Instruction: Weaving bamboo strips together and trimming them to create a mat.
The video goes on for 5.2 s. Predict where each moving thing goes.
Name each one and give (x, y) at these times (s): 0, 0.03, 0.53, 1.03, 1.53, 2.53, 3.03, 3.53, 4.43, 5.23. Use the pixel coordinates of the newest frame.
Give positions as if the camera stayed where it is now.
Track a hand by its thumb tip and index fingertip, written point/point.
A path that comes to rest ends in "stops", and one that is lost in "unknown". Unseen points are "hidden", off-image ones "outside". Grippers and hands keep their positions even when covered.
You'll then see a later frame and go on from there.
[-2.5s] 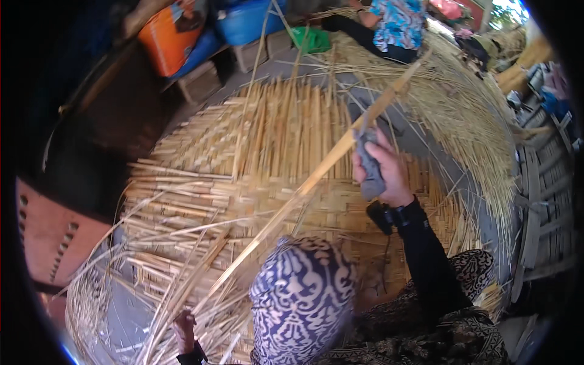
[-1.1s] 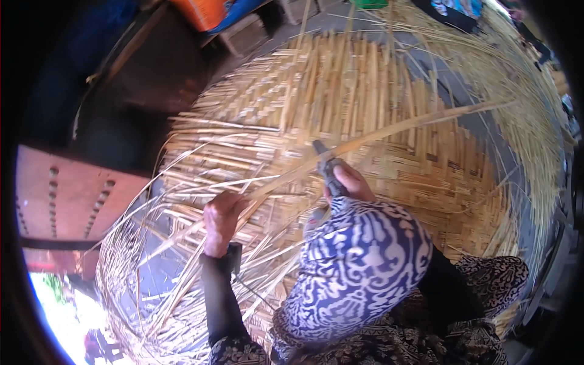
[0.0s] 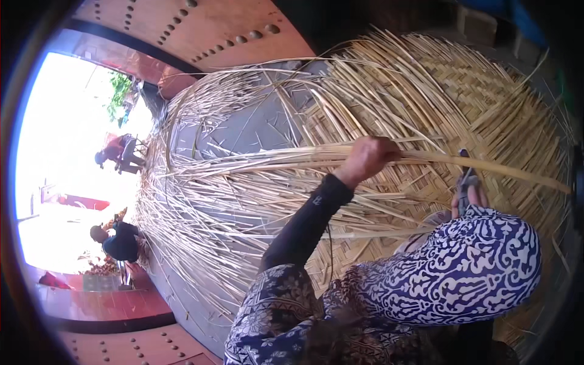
knife with grey cloth-wrapped handle: (467, 181) (465, 178) (477, 164) (470, 161) (448, 159) (453, 152) (455, 158) (457, 154) (446, 161) (436, 171)
long flat bamboo strip: (406, 155) (411, 155) (436, 136) (467, 136) (452, 136) (413, 136) (416, 135) (405, 140) (400, 139) (406, 145)
left hand: (398, 157)/(398, 153) (402, 161)/(403, 153) (394, 141)/(395, 129) (389, 146)/(397, 139) (400, 138)/(401, 137) (380, 135)/(376, 140) (383, 135)/(380, 136) (403, 138)/(394, 134) (373, 138)/(361, 140) (402, 145)/(388, 147)
right hand: (474, 182)/(460, 184) (475, 181)/(460, 182) (484, 158)/(474, 156) (475, 156)/(465, 154) (464, 154)/(451, 146) (461, 145)/(447, 144) (462, 147)/(450, 149) (464, 145)/(455, 147) (457, 148)/(446, 152) (442, 155)/(430, 160)

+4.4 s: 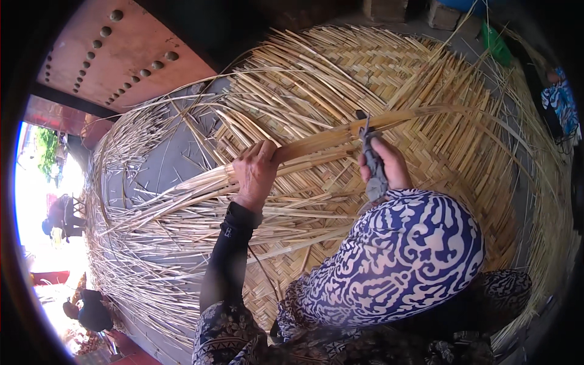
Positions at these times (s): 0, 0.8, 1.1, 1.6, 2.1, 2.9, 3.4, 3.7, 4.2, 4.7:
knife with grey cloth-wrapped handle: (370, 153) (362, 165) (373, 158) (380, 144) (383, 136) (429, 129) (477, 138) (518, 203) (541, 287) (522, 279)
long flat bamboo strip: (315, 143) (323, 147) (319, 140) (316, 130) (289, 110) (307, 113) (464, 97) hidden (544, 283) (525, 269)
left hand: (286, 149)/(273, 155) (319, 148)/(304, 154) (297, 145)/(281, 117) (267, 146)/(261, 147) (311, 144)/(309, 134) (309, 129)/(195, 70) unknown
right hand: (381, 137)/(369, 143) (365, 148)/(353, 156) (376, 139)/(366, 142) (385, 125)/(373, 134) (382, 120)/(367, 123) (431, 104)/(413, 119) (474, 176)/(473, 145) (557, 238)/(550, 210) (538, 298)/(538, 279) (509, 283)/(512, 279)

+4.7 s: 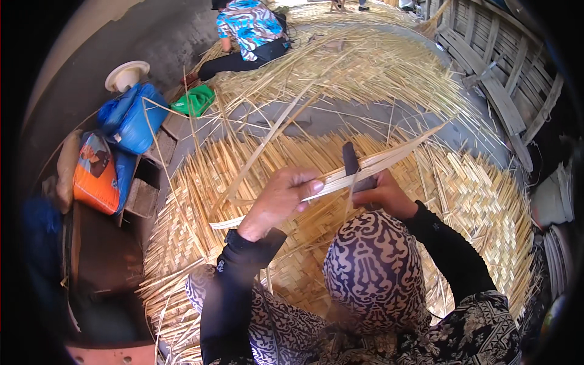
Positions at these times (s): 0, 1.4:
knife with grey cloth-wrapped handle: (357, 173) (429, 185)
long flat bamboo strip: (338, 180) (360, 187)
left hand: (325, 183)/(319, 197) (267, 207)/(264, 219)
right hand: (354, 200)/(353, 191) (423, 184)/(422, 185)

